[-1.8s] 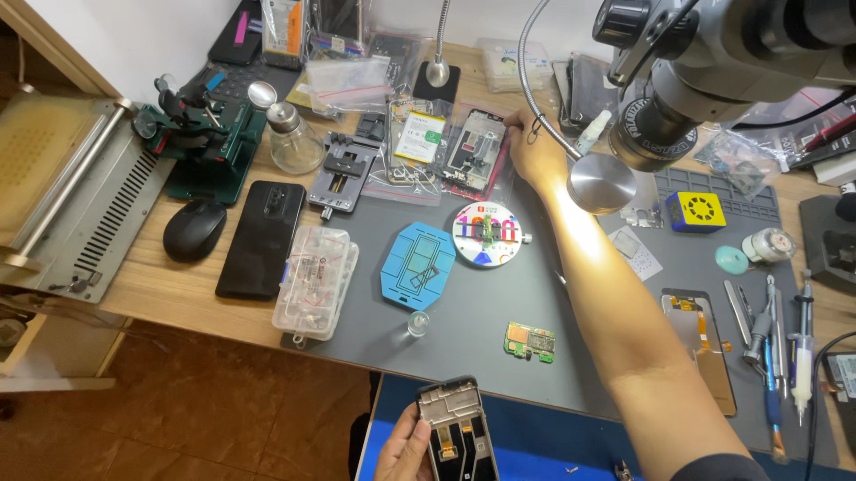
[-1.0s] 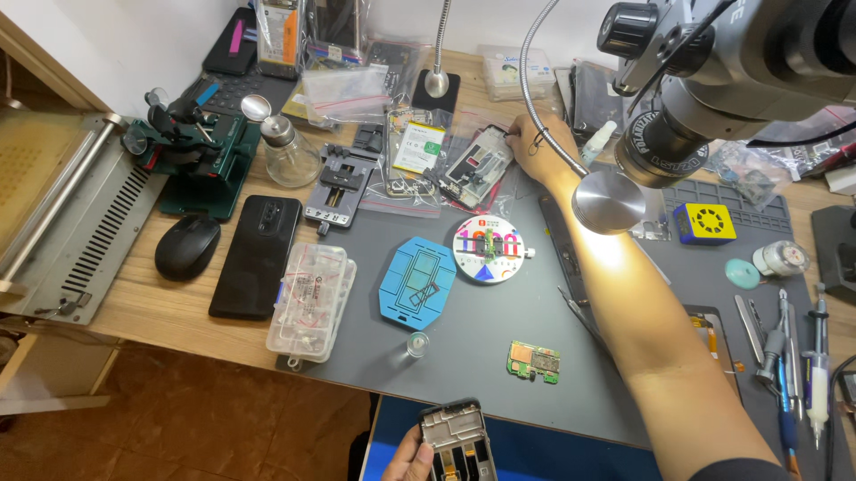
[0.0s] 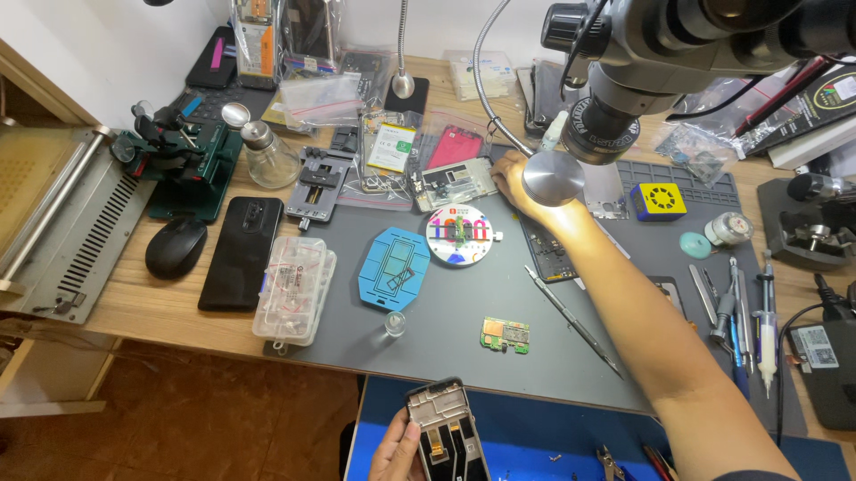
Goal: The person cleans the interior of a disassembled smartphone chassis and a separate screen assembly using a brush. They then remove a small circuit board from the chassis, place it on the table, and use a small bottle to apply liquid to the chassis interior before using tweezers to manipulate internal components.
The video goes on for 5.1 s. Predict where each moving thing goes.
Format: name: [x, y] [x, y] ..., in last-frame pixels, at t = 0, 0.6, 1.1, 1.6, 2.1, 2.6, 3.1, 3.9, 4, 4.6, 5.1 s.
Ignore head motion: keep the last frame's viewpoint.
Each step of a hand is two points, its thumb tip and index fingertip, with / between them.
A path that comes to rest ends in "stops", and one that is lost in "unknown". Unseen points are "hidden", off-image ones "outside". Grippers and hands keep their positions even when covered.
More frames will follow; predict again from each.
phone screen assembly with black patterned back: [448, 433] [450, 431] [447, 428] [451, 428] [453, 437] [447, 394] [452, 371] [456, 354] [456, 350] [456, 351] [449, 371]
phone chassis with clear plastic film: [455, 183] [455, 184] [459, 185] [470, 169] [483, 174] [544, 243] [568, 281] [611, 330] [616, 332] [609, 352] [546, 352]
left hand: [415, 422]/[421, 402] [416, 421]/[423, 402] [413, 418]/[421, 400] [419, 418]/[421, 400] [416, 420]/[425, 385] [426, 371]/[421, 336] [432, 345]/[423, 309] [478, 372]/[433, 322] [472, 370]/[434, 322] [472, 370]/[432, 326] [553, 397]/[556, 361]
right hand: [499, 175]/[505, 177] [495, 176]/[497, 167] [492, 205]/[473, 159] [509, 177]/[509, 188] [533, 176]/[504, 188] [594, 245]/[551, 261] [603, 321]/[565, 307] [648, 365]/[591, 358] [657, 365]/[594, 359] [642, 398]/[596, 394] [615, 413]/[621, 363]

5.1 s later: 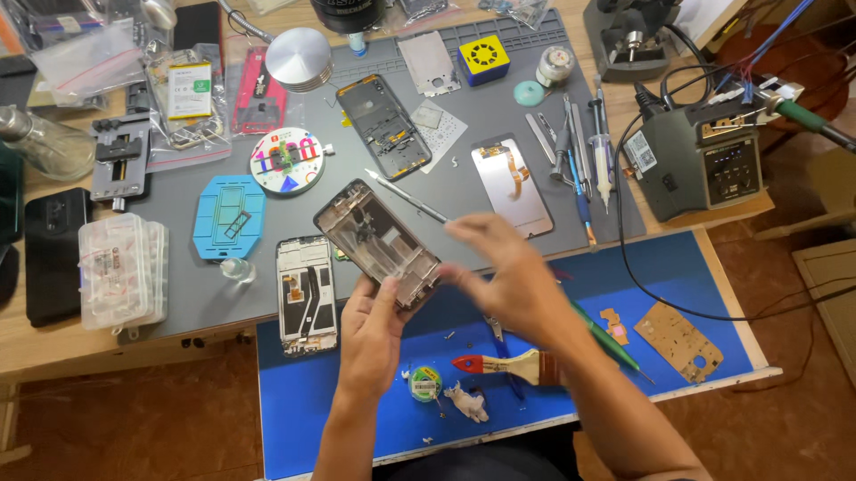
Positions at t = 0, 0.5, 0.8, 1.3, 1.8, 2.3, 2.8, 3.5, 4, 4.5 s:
phone chassis with clear plastic film: [379, 243] [368, 232] [352, 224] [355, 216] [365, 208] [409, 205] [411, 206] [412, 214] [368, 211] [372, 240]
metal tweezers: [548, 131] hidden hidden hidden [566, 101] [440, 253] [436, 261] [435, 253] [464, 225] [429, 213]
left hand: [391, 281]/[396, 249] [390, 270]/[384, 236] [382, 266]/[372, 233] [382, 267]/[369, 232] [390, 266]/[368, 220] [396, 274]/[383, 229] [398, 276]/[386, 232] [420, 283]/[387, 237] [403, 270]/[378, 245] [445, 295]/[414, 246]
right hand: [440, 274]/[444, 227] [552, 124]/[560, 123] [559, 117]/[565, 127] [557, 130]/[555, 141] [547, 107]/[571, 68] [427, 262]/[428, 253] [427, 267]/[423, 261] [428, 266]/[424, 258] [443, 232]/[449, 228] [422, 222]/[422, 218]

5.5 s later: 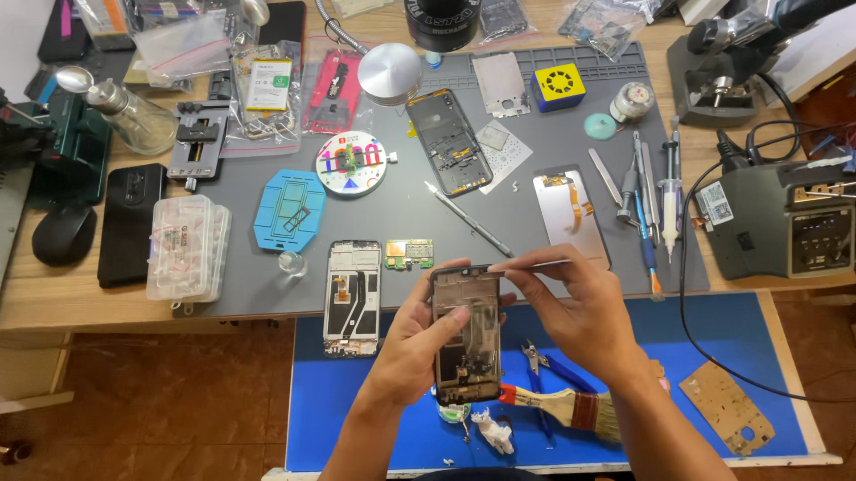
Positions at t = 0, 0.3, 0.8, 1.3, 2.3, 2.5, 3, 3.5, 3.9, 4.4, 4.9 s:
phone chassis with clear plastic film: [467, 335] [463, 345] [462, 347] [459, 360] [471, 333] [475, 331] [476, 330] [479, 329] [474, 327] [470, 324] [481, 331]
metal tweezers: [535, 263] [526, 274] [516, 283] [529, 269] [517, 268] [514, 266] [504, 269] [488, 283] [535, 290] [522, 230] [512, 226]
left hand: [465, 309]/[470, 263] [466, 302]/[476, 283] [464, 300]/[476, 284] [456, 291]/[460, 277] [470, 284]/[474, 260] [469, 279]/[473, 258] [467, 279]/[466, 261] [468, 281]/[466, 264] [465, 280]/[466, 265] [471, 273]/[473, 259] [466, 287]/[475, 264]
right hand: [512, 276]/[513, 266] [502, 285]/[505, 275] [499, 289]/[494, 285] [492, 282]/[496, 269] [499, 272]/[489, 270] [497, 273]/[489, 269] [497, 272]/[485, 273] [492, 289]/[474, 285] [502, 283]/[498, 277] [525, 231]/[536, 220] [485, 268]/[482, 267]

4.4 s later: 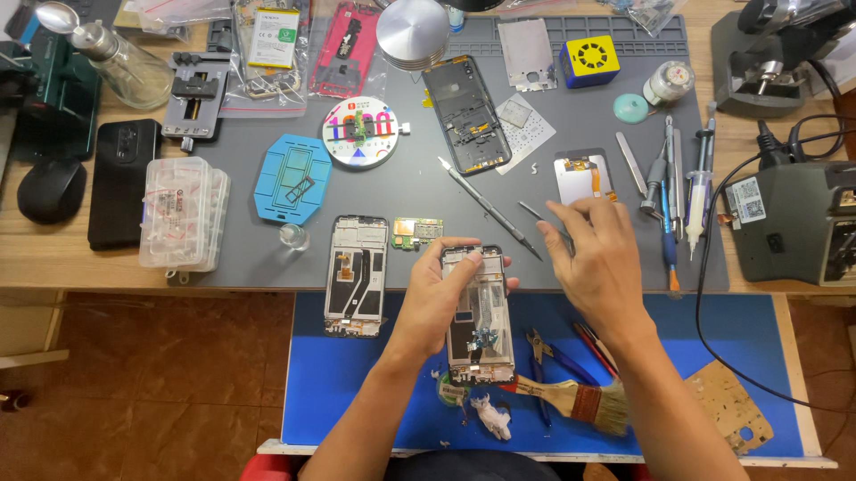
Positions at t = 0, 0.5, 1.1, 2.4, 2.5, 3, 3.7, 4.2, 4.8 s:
phone chassis with clear plastic film: [477, 314] [487, 320] [487, 319] [462, 331] [458, 330] [440, 346] [445, 366] [410, 372] [403, 237]
tiny black phone component: hidden hidden hidden [504, 251] [501, 245] [485, 252] [494, 255] [474, 240] hidden
left hand: [483, 261]/[485, 245] [475, 273]/[485, 250] [478, 274]/[491, 247] [465, 288]/[478, 253] [462, 290]/[471, 249] [448, 297]/[455, 258] [448, 313]/[450, 270] [421, 319]/[420, 270] [381, 213]/[340, 164]
right hand: [543, 219]/[555, 207] [497, 255]/[493, 255] [495, 248]/[494, 252] [511, 242]/[507, 263] [507, 243]/[505, 253] [486, 250]/[491, 251] [500, 257]/[502, 254] [480, 241]/[480, 243] [438, 270]/[436, 276]

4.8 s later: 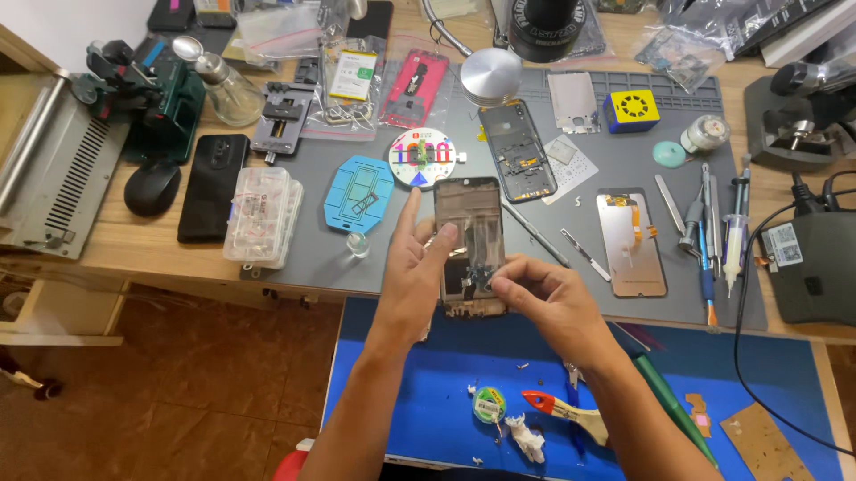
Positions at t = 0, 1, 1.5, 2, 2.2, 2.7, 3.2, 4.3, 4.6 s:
phone screen assembly with black patterned back: hidden [414, 287] [433, 292] [456, 302] [459, 301] [467, 313] [453, 360] [414, 340] [434, 342]
phone chassis with clear plastic film: [471, 247] [425, 93] stops
small green circuit board: [469, 250] [469, 250] [469, 250] [469, 250] [469, 250] [469, 250] [469, 250] [478, 270] [507, 266]
left hand: [454, 225]/[415, 182] [384, 323]/[386, 305] [411, 330]/[410, 301] [430, 342]/[430, 307] [435, 343]/[433, 307] [444, 356]/[444, 321] [446, 363]/[443, 330] [408, 339]/[404, 301] [429, 341]/[427, 305]
right hand: [494, 282]/[490, 288] [432, 103]/[442, 114] [466, 242]/[465, 238] [481, 248]/[477, 244] [480, 251]/[478, 245] [488, 258]/[483, 250] [461, 302]/[452, 292] [506, 267]/[495, 263] [531, 255]/[531, 262]

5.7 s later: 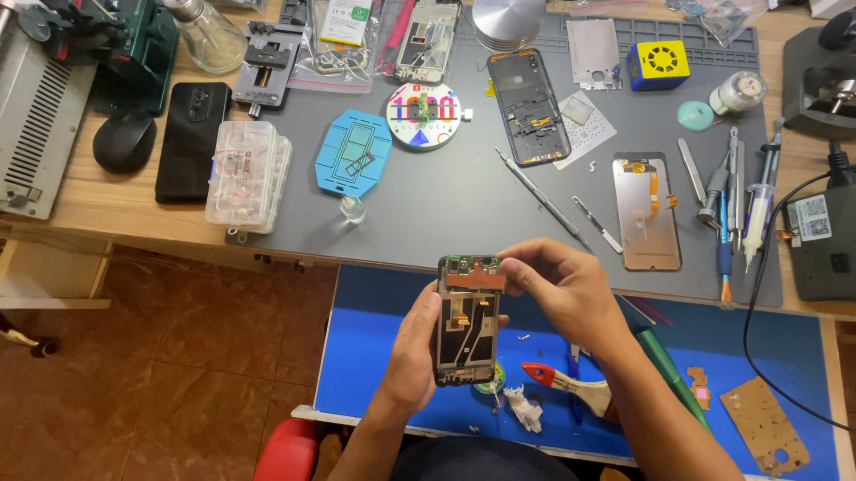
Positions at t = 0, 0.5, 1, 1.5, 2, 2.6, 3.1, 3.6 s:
phone screen assembly with black patterned back: [468, 322] [468, 321] [469, 323] [461, 316] [435, 230] [352, 119] [346, 126] [347, 134]
small green circuit board: [473, 274] [471, 274] [469, 275] [461, 267] [431, 177] [357, 73] [348, 80] [349, 92]
left hand: [435, 294]/[475, 274] [440, 292]/[474, 271] [442, 290]/[476, 277] [437, 280]/[467, 267] [391, 211]/[415, 190] [296, 164]/[300, 145] [306, 169]/[312, 147] [313, 177]/[313, 155]
right hand: [506, 267]/[499, 264] [498, 270]/[499, 268] [498, 272]/[497, 265] [497, 268]/[502, 240] [469, 252]/[460, 225] [374, 135]/[384, 126] [362, 143]/[375, 134] [368, 146]/[383, 151]

